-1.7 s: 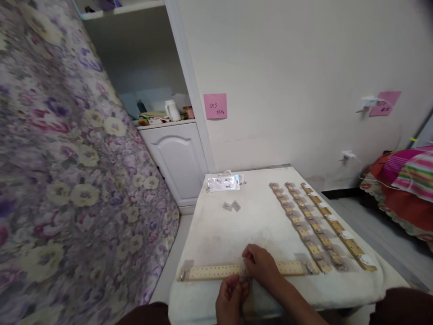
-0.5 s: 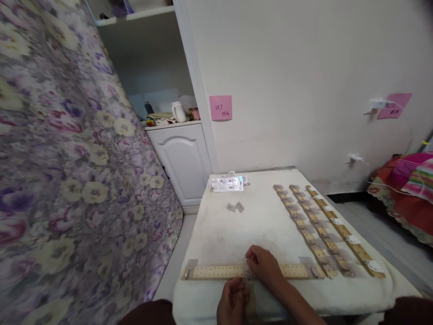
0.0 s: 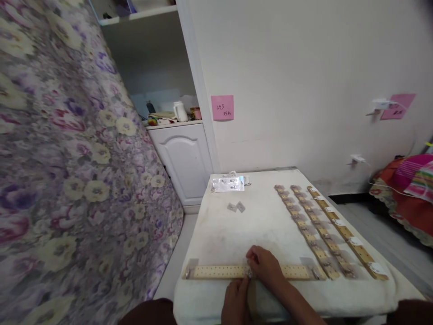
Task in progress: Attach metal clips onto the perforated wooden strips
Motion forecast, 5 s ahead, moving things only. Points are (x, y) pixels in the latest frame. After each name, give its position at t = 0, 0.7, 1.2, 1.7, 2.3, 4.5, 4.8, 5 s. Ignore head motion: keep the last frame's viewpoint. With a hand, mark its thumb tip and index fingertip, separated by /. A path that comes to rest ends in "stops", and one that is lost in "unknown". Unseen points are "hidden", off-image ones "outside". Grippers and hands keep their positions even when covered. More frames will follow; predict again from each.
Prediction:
metal hook clip with clear backing: (241, 207) (241, 207) (241, 207) (241, 207) (241, 207) (226, 241) (211, 272) (211, 276)
right hand: (253, 262)/(250, 260) (254, 261)/(250, 259) (262, 251)/(256, 247) (256, 265)/(251, 260) (250, 268)/(246, 257) (237, 245)/(233, 249) (224, 277)/(224, 286) (221, 281)/(223, 291)

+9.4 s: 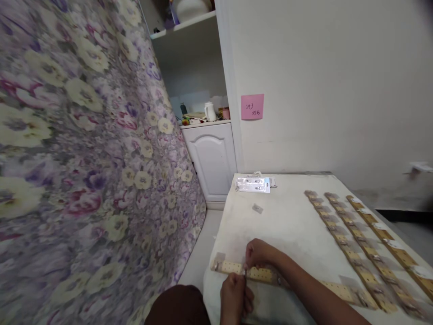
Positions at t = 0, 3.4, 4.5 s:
metal hook clip with clear backing: (257, 209) (317, 289) (313, 277)
left hand: (244, 272)/(246, 285) (324, 291)/(319, 306) (319, 283)/(320, 298)
right hand: (247, 270)/(250, 263) (336, 244)/(328, 239) (323, 273)/(314, 265)

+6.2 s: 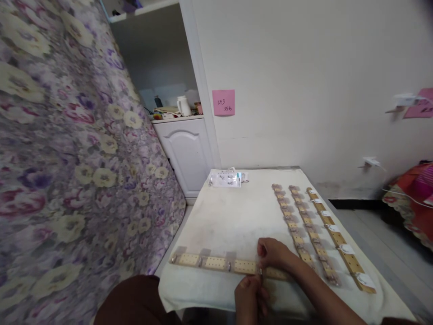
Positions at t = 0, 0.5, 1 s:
left hand: (259, 272)/(262, 288) (258, 278)/(259, 290) (234, 285)/(238, 295)
right hand: (263, 268)/(261, 256) (262, 265)/(257, 251) (237, 260)/(234, 249)

